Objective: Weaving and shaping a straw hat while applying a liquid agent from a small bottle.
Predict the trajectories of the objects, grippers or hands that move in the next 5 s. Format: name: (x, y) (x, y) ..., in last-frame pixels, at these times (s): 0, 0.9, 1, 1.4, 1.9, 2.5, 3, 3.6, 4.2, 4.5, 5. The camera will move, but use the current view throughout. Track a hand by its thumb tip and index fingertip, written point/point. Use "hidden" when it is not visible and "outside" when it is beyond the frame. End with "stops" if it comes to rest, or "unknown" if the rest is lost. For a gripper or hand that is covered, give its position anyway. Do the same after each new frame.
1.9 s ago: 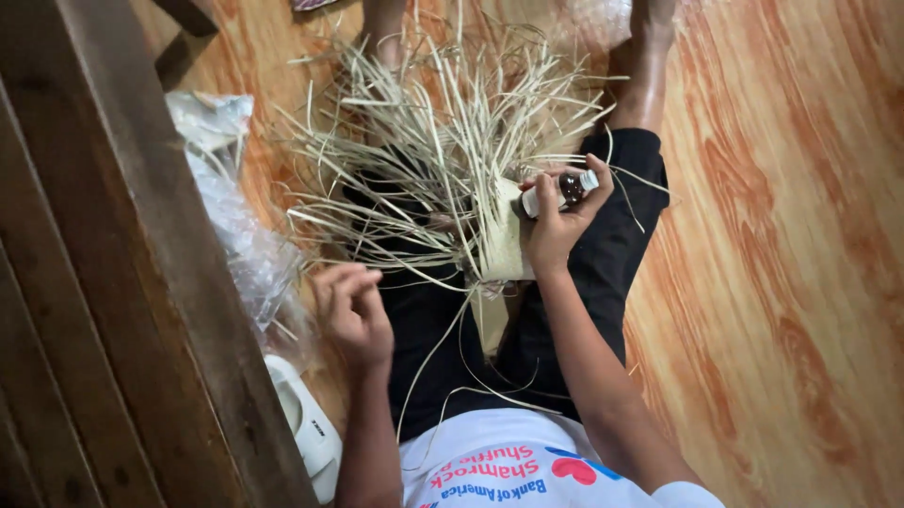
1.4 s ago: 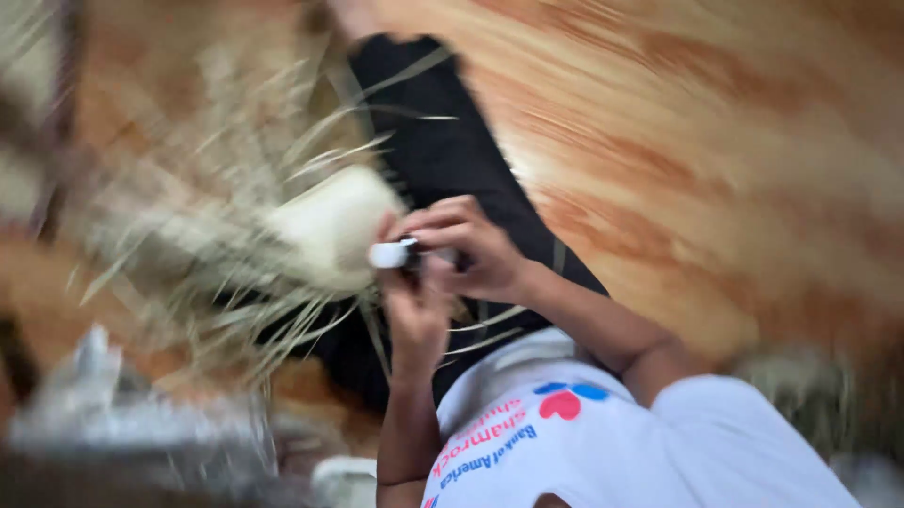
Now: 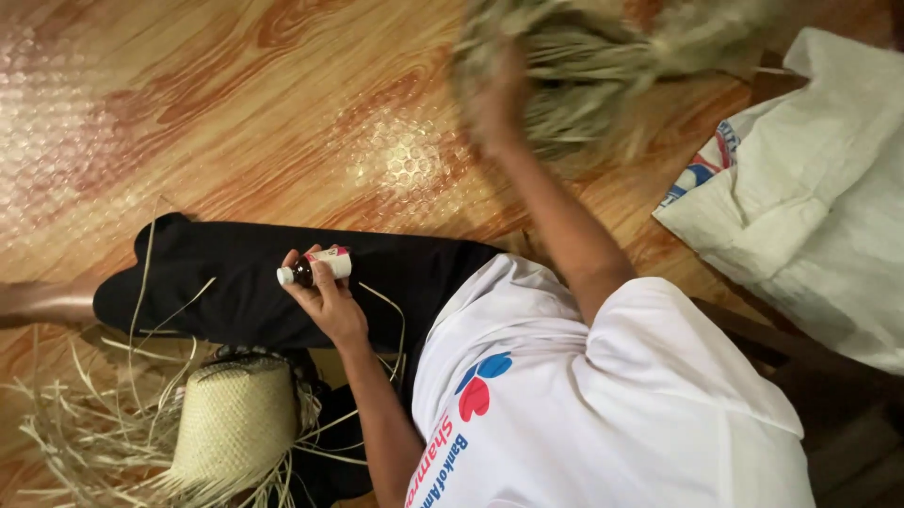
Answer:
partly woven straw hat: (230, 440) (230, 440) (230, 440) (230, 440) (230, 440) (230, 440) (230, 440) (230, 440) (208, 403) (228, 372) (234, 377)
small brown bottle with white cap: (316, 267) (300, 286) (300, 291) (305, 287) (287, 291) (282, 315) (167, 353) (153, 363) (195, 326) (155, 364) (145, 496)
tied bundle of straw strips: (607, 63) (400, 57) (406, 56) (433, 29) (399, 1) outside hidden hidden hidden hidden hidden
left hand: (319, 265)/(295, 254) (300, 285)/(276, 273) (300, 290)/(277, 278) (304, 288)/(279, 277) (291, 290)/(264, 282) (289, 313)/(258, 300) (196, 416)/(143, 416) (257, 504)/(240, 497) (175, 504)/outside (213, 462)/(210, 456) (195, 479)/(203, 470)
right hand: (471, 69)/(487, 16) outside outside outside outside (1, 294)/outside (183, 364)/(140, 345) (115, 370)/(124, 348) (160, 321)/(164, 315) (111, 368)/(84, 339) (114, 498)/(86, 487)

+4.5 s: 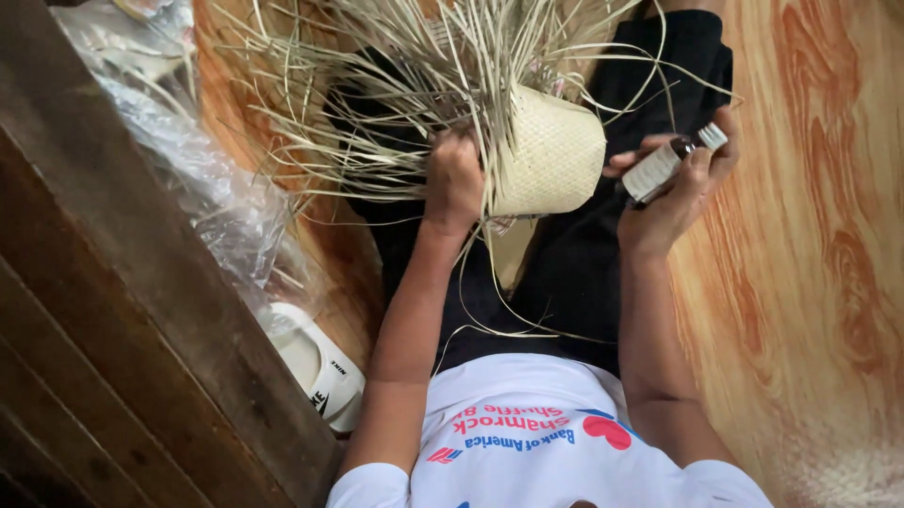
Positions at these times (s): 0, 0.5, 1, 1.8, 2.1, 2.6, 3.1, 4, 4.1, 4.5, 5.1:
partly woven straw hat: (523, 144) (517, 150) (510, 157) (505, 143) (507, 142) (503, 148) (511, 152) stops
small brown bottle with white cap: (668, 165) (593, 160) (553, 99) (530, 148) (553, 173) (576, 115) (578, 130) (574, 130) (570, 132) stops
left hand: (480, 143)/(486, 140) (469, 122)/(474, 131) (475, 131)/(495, 159) (481, 130)/(495, 136) (455, 132)/(446, 133) (460, 139)/(477, 122) (496, 130)/(506, 131) (497, 139)/(496, 144) (500, 145)/(498, 139) (493, 133)/(504, 143) (491, 133)/(507, 140)
right hand: (710, 151)/(722, 119) (611, 138)/(643, 124) (557, 65)/(569, 46) (535, 120)/(544, 120) (562, 130)/(570, 140) (594, 62)/(605, 50) (548, 150)/(560, 104) (543, 147)/(553, 110) (539, 152)/(551, 111) (536, 150)/(548, 114) (536, 155)/(544, 117)

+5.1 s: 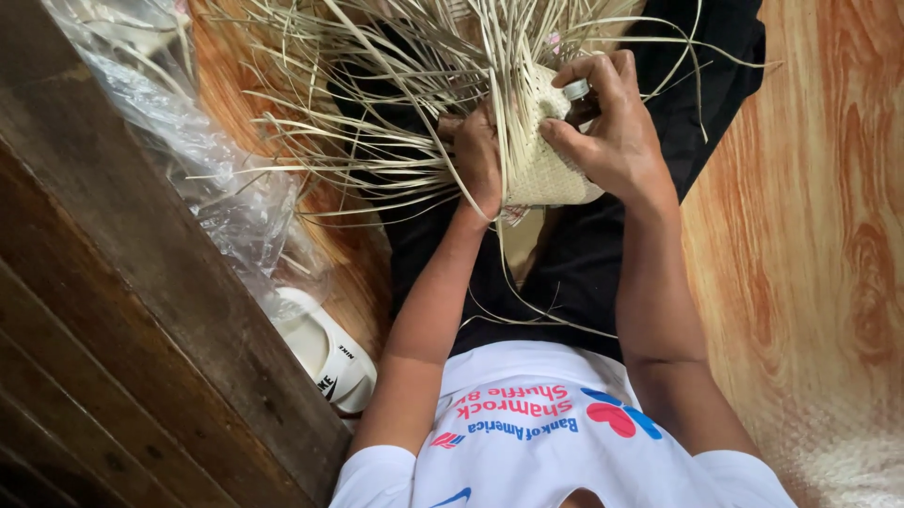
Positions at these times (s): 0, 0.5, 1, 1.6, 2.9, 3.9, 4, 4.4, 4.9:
small brown bottle with white cap: (581, 109) (577, 110) (572, 119) (572, 116) (602, 140) (554, 54) (553, 68) (551, 53) (561, 102)
left hand: (503, 105)/(521, 114) (514, 111)/(516, 124) (495, 97)/(515, 122) (489, 110)/(508, 120) (514, 119)/(516, 99) (497, 104)/(498, 135) (504, 120)/(512, 125) (504, 110)/(517, 111) (492, 98)/(518, 107)
right hand: (549, 130)/(560, 88) (546, 132)/(558, 89) (539, 145)/(553, 93) (531, 128)/(554, 80) (580, 118)/(621, 84) (573, 13)/(574, 1) (584, 17)/outside (582, 4)/outside (568, 81)/(562, 75)

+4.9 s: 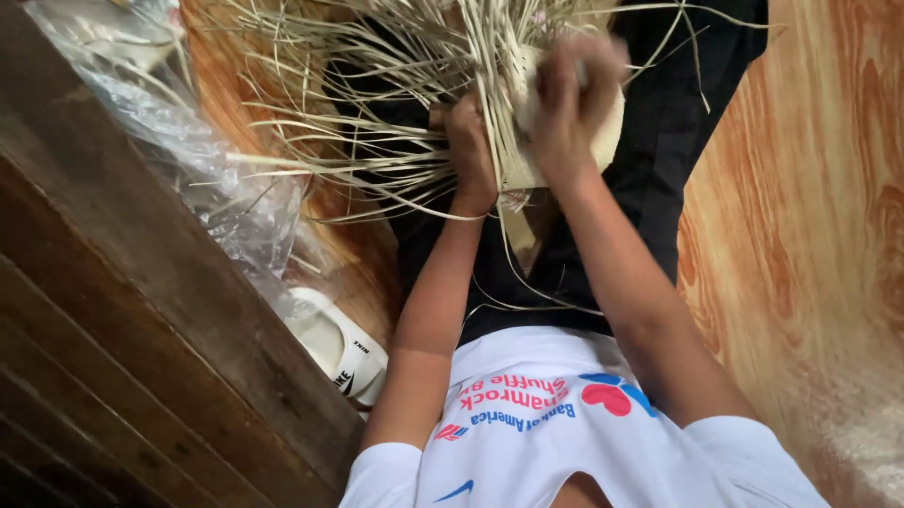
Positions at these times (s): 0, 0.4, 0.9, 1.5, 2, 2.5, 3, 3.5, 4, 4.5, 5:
partly woven straw hat: (514, 116) (524, 123) (523, 129) (511, 133) (512, 132) (506, 133) (512, 133) (504, 130) (516, 130) (523, 131) (543, 135)
small brown bottle with white cap: (551, 96) (573, 169) (614, 166) (647, 141) (617, 22) (565, 26) (545, 32) (523, 45) (604, 203) (598, 206) (606, 205)
left hand: (481, 93)/(508, 100) (483, 99)/(500, 104) (484, 106)/(493, 115) (479, 113)/(481, 129) (479, 127)/(479, 131) (494, 120)/(498, 121) (501, 119)/(501, 126) (486, 98)/(508, 105) (487, 99)/(491, 98) (496, 136)/(494, 125) (517, 149)/(510, 177)
right hand: (557, 74)/(551, 69) (585, 145)/(583, 142) (644, 135)/(644, 120) (681, 110)/(677, 99) outside outside outside (542, 7)/outside (605, 146)/(587, 140) (580, 181)/(582, 145) (580, 186)/(595, 160)

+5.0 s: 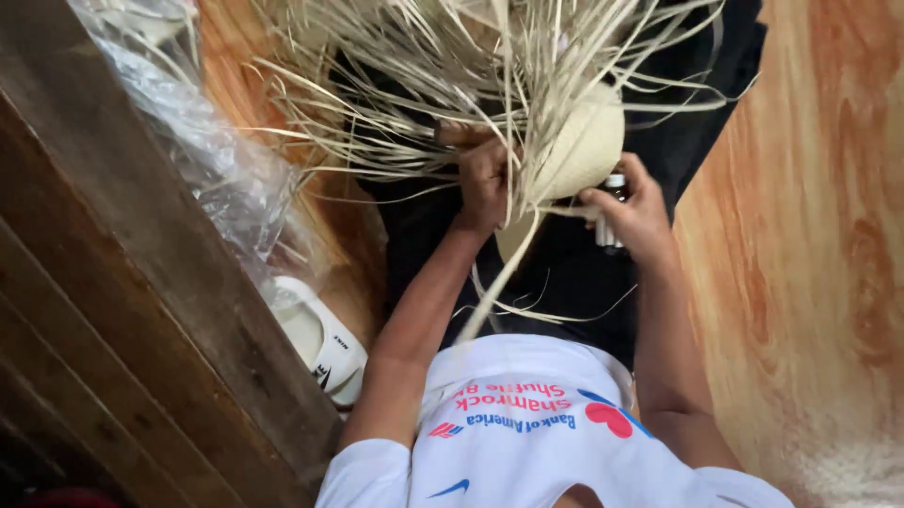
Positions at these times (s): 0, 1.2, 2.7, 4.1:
small brown bottle with white cap: (610, 212) (641, 186) (601, 136) (589, 183)
left hand: (529, 148)/(520, 176) (513, 132)/(502, 130) (511, 137)/(515, 138) (496, 107)/(514, 135)
right hand: (586, 192)/(601, 167) (612, 163)/(633, 120) (558, 116)/(547, 102) (621, 163)/(604, 161)

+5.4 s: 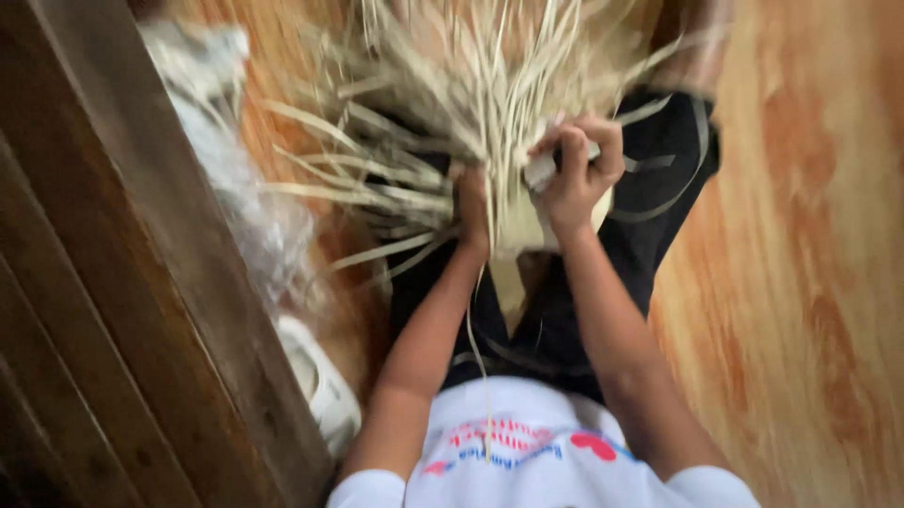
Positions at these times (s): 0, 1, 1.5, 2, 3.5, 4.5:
partly woven straw hat: (516, 186) (527, 181) (525, 180) (535, 184) (523, 180) (517, 191)
small brown bottle with white cap: (558, 162) (598, 191) (595, 194) (605, 199) (566, 183) (590, 175)
left hand: (482, 172)/(485, 185) (478, 162)/(485, 167) (499, 175)/(498, 188) (513, 182)/(509, 189) (497, 190)/(498, 186) (486, 197)/(480, 188)
right hand: (574, 121)/(564, 140) (567, 175)/(604, 169) (563, 178)/(600, 174) (579, 182)/(611, 180) (523, 184)/(543, 161) (601, 154)/(630, 124)

